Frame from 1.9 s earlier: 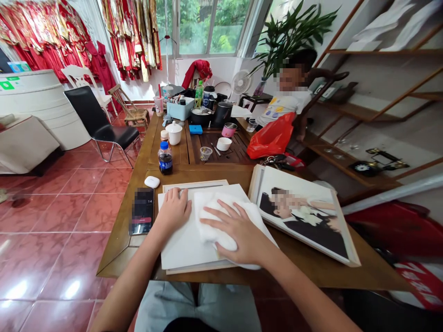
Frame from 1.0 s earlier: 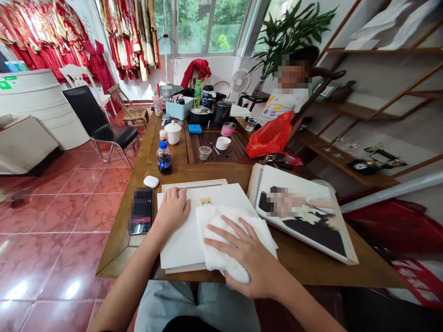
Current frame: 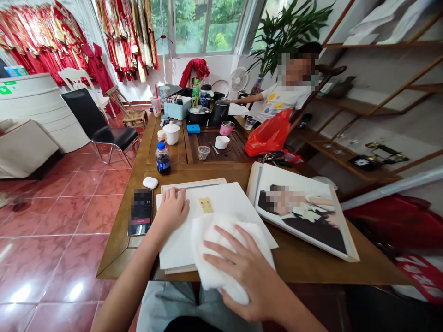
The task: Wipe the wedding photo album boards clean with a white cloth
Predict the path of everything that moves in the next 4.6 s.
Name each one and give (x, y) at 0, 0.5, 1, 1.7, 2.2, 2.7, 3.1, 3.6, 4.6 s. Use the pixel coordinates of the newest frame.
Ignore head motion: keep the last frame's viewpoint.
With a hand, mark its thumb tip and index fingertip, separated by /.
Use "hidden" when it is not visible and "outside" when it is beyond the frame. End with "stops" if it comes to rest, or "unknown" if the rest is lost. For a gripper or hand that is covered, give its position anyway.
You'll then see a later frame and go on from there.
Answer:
white cloth: (230, 251) (250, 229) (231, 195) (250, 227) (250, 237) (244, 237) (285, 181) (297, 196) (299, 202)
white backing board with gold stand: (211, 223) (211, 224) (209, 224) (209, 225) (203, 226) (202, 223) (206, 219) (208, 219) (212, 217)
left hand: (187, 201)/(185, 191) (187, 201)/(185, 191) (187, 200)/(185, 190) (186, 201)/(184, 192) (180, 201)/(178, 193) (181, 201)/(173, 198) (182, 198)/(175, 195) (184, 198)/(177, 194) (179, 198)/(173, 196)
right hand: (228, 293)/(201, 261) (234, 242)/(220, 226) (215, 204)/(209, 192) (229, 242)/(218, 222) (235, 256)/(219, 233) (229, 248)/(215, 231) (282, 189)/(277, 168) (266, 212)/(264, 193) (249, 234)/(235, 225)

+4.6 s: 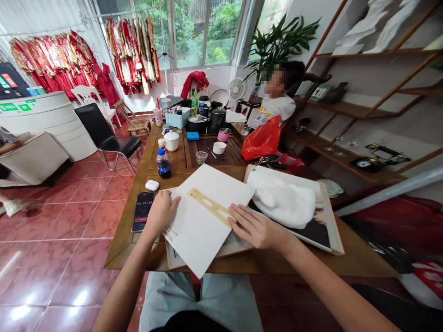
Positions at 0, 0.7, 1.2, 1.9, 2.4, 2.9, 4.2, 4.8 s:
white cloth: (284, 199) (284, 199) (284, 199) (284, 199) (284, 199) (284, 199) (217, 232) (213, 242)
left hand: (177, 197)/(173, 196) (183, 223)/(175, 227) (183, 222)/(176, 228) (182, 212)/(174, 218) (177, 209)/(175, 223) (177, 208)/(172, 219) (183, 197)/(176, 191) (183, 197)/(177, 192)
right hand: (238, 227)/(227, 220) (231, 205)/(219, 202) (231, 204)/(218, 200) (233, 204)/(221, 202) (230, 205)/(219, 206) (232, 200)/(220, 205) (210, 267)/(195, 229) (213, 279)/(191, 237)

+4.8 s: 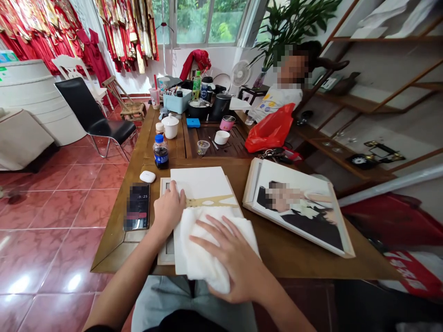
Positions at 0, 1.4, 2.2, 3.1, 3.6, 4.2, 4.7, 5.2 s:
white cloth: (217, 244) (203, 244) (209, 237) (225, 233) (219, 219) (220, 216) (238, 213) (224, 210)
right hand: (216, 286)/(191, 239) (185, 283)/(177, 234) (193, 266)/(183, 227) (207, 251)/(197, 221) (198, 232)/(191, 211) (202, 223)/(195, 205) (217, 216)/(208, 200) (207, 213)/(197, 198)

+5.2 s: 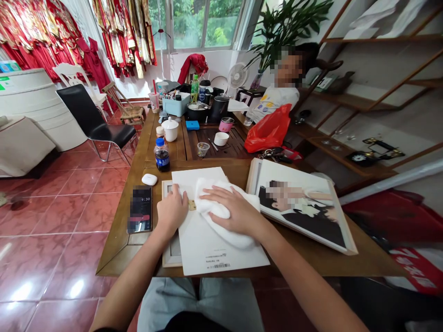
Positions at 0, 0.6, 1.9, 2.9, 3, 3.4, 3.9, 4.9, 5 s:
white cloth: (226, 210) (220, 203) (205, 190) (246, 230) (247, 235) (222, 209) (229, 245) (227, 246) (215, 245)
right hand: (210, 213)/(199, 199) (202, 206)/(194, 194) (189, 196)/(180, 184) (227, 242)/(212, 222) (229, 247)/(212, 225) (202, 214)/(192, 200) (216, 268)/(192, 241) (209, 265)/(194, 233) (194, 274)/(179, 237)

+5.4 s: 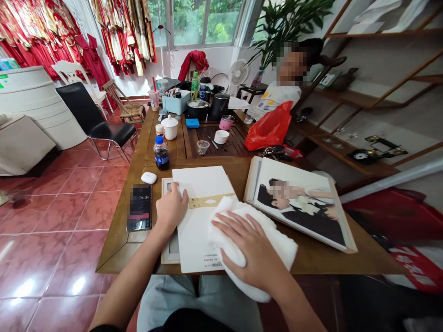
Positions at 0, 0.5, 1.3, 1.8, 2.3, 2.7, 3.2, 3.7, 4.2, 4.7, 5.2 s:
white cloth: (251, 243) (208, 247) (213, 249) (252, 252) (239, 252) (249, 251) (229, 242) (221, 241) (250, 237) (218, 237) (239, 239)
right hand: (221, 250)/(209, 225) (181, 274)/(172, 235) (188, 276)/(176, 238) (219, 261)/(209, 231) (205, 277)/(191, 240) (215, 258)/(206, 229) (203, 253)/(196, 225) (190, 248)/(187, 221) (218, 232)/(214, 214) (188, 241)/(184, 219) (203, 238)/(201, 217)

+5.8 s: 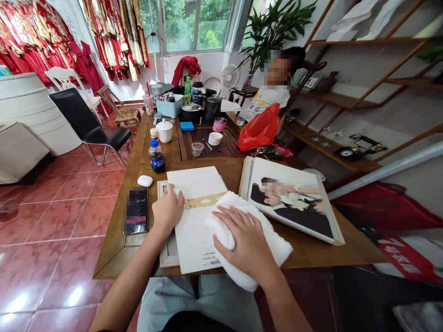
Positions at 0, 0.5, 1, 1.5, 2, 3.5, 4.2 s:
white cloth: (248, 236) (222, 243) (213, 248) (243, 244) (221, 204) (217, 202) (212, 188)
right hand: (215, 234)/(212, 215) (194, 256)/(187, 228) (189, 274)/(178, 240) (218, 252)/(206, 230) (203, 197)/(197, 191) (213, 219)/(196, 200) (201, 206)/(190, 189)

